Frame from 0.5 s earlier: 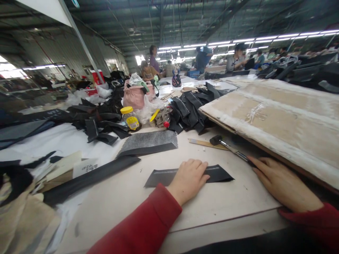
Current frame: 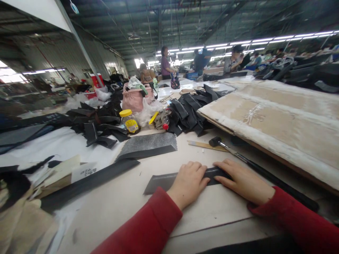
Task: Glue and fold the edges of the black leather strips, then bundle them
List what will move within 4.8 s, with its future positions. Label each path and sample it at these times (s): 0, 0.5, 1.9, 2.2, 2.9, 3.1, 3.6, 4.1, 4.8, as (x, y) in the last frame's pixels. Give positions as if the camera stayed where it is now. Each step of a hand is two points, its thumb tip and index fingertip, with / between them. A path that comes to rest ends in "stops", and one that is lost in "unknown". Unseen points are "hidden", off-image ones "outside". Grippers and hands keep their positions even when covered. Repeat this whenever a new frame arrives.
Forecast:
black leather strip with grey glued edge: hidden hidden outside outside outside outside (212, 111) (171, 181) (171, 181)
left hand: (209, 181)/(208, 171) (206, 176)/(205, 158) (209, 179)/(212, 183) (209, 180)/(212, 184) (208, 180)/(213, 183) (208, 179)/(213, 183) (218, 195)/(223, 200) (226, 213)/(229, 211) (167, 152)/(168, 146)
right hand: (217, 176)/(212, 166) (206, 168)/(199, 168) outside outside outside outside (224, 82)/(202, 55) (181, 157)/(172, 147) (184, 164)/(174, 162)

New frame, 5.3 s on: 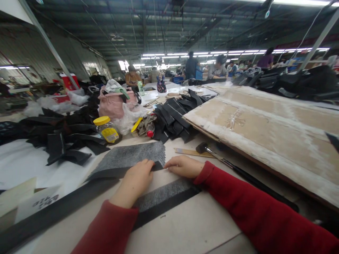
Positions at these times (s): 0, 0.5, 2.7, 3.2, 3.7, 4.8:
black leather strip with grey glued edge: (123, 172) (123, 172) hidden hidden outside (152, 207)
right hand: (170, 169)/(163, 170) (167, 172)/(159, 173) (169, 201)/(160, 183) (165, 233)/outside outside (181, 189)/(193, 191)

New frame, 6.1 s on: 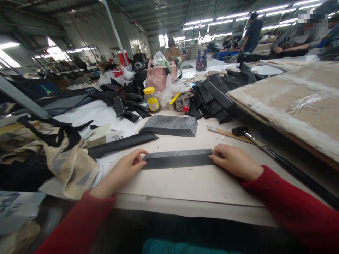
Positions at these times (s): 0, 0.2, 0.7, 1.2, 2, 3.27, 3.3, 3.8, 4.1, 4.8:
black leather strip with grey glued edge: (179, 160) (178, 160) (181, 160) (170, 158) (179, 155) (175, 158) stops
left hand: (146, 162)/(148, 154) (145, 162)/(148, 156) (144, 165)/(149, 163) (198, 159)/(203, 160) (212, 164)/(217, 165) (209, 166)/(219, 167) (208, 166)/(219, 167) (209, 167)/(218, 167) (209, 167)/(218, 167) (211, 162)/(217, 159)
right hand: (211, 156)/(217, 160) (211, 156)/(217, 161) (217, 161)/(211, 161) (215, 163)/(209, 161) (221, 158)/(217, 159) (224, 159)/(218, 160) (225, 160)/(218, 159) (219, 161)/(219, 163) (221, 164)/(216, 162) (225, 169)/(215, 166)

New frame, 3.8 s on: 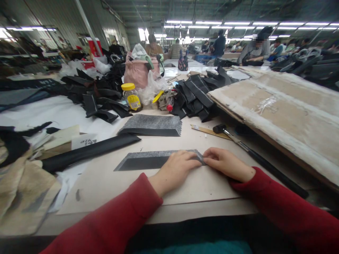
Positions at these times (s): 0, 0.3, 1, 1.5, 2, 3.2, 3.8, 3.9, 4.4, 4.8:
black leather strip with grey glued edge: (159, 157) (158, 158) (159, 157) (159, 157) (158, 156) (157, 157) (158, 157) (159, 156) (159, 154) (170, 158)
black leather strip with grey glued edge: (159, 162) (158, 162) (158, 162) (158, 161) (156, 161) (160, 161) (161, 160) (162, 160) (161, 157) (170, 161)
left hand: (194, 167)/(202, 166) (195, 167)/(202, 166) (196, 161)/(202, 158) (196, 165)/(199, 163) (196, 160)/(194, 159) (188, 152)/(191, 149) (189, 152)/(193, 150) (189, 152)/(193, 151) (188, 154)/(194, 154) (187, 161)/(193, 160)
right hand: (203, 160)/(204, 161) (205, 162)/(200, 161) (209, 167)/(199, 165) (212, 172)/(203, 169) (212, 173)/(204, 171) (200, 150)/(201, 154) (202, 149)/(198, 152) (202, 150)/(199, 154) (201, 156)/(199, 157) (202, 158)/(203, 162)

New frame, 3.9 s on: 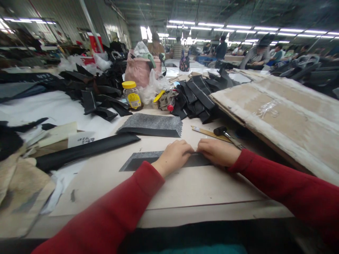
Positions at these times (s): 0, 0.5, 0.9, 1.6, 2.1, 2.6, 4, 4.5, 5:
black leather strip with grey glued edge: (159, 157) (159, 154) (170, 159) (175, 165) (175, 171) (174, 172) (180, 191) stops
black leather strip with grey glued edge: (162, 161) (161, 158) (170, 162) (174, 168) (172, 173) (172, 173) (179, 192) stops
flat bamboo stick with taped tip: (211, 134) (211, 134) (211, 134) (208, 133) (227, 181) (228, 181) (222, 180) (210, 171) (204, 167)
left hand: (190, 154)/(193, 153) (189, 156)/(194, 156) (188, 163)/(194, 162) (189, 174)/(202, 176) (187, 195)/(196, 191) (186, 196)/(196, 194) (176, 196)/(177, 182) (177, 196)/(178, 182) (165, 179)/(169, 172)
right hand: (203, 152)/(199, 156) (202, 158)/(200, 159) (203, 161)/(204, 165) (209, 134)/(204, 132) (219, 184)/(204, 172) (210, 187)/(200, 181) (199, 187)/(196, 186) (189, 178)/(186, 176) (184, 173)/(180, 171)

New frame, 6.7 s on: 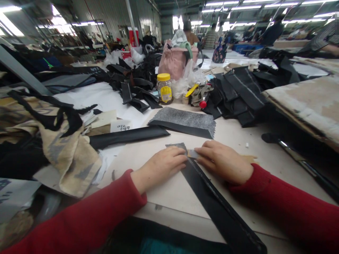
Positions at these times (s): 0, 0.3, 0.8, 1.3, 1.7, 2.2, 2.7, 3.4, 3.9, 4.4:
black leather strip with grey glued edge: (213, 198) (212, 197) (213, 195) (213, 195) (213, 195) (211, 191) (208, 188) (209, 190) (220, 198) (219, 199)
black leather strip with grey glued edge: (210, 199) (209, 198) (210, 196) (211, 196) (211, 196) (209, 192) (207, 189) (207, 191) (217, 199) (217, 199)
flat bamboo stick with taped tip: (222, 156) (219, 154) (219, 156) (219, 156) (218, 156) (212, 152) (211, 145) (203, 146) (227, 148) (227, 148)
left hand: (186, 166)/(189, 162) (182, 158)/(188, 157) (180, 149)/(181, 146) (178, 152)/(182, 149) (177, 153)/(182, 151) (176, 152)/(182, 151) (175, 151)/(177, 152) (174, 152)/(172, 149) (189, 156)/(188, 152) (185, 159)/(185, 155)
right hand: (198, 158)/(196, 155) (195, 156)/(194, 154) (195, 157)/(194, 154) (195, 156)/(196, 156) (195, 156)/(193, 153) (192, 153)/(189, 150) (191, 150)/(188, 148) (188, 151)/(183, 147) (196, 155)/(189, 151) (193, 157)/(192, 159)

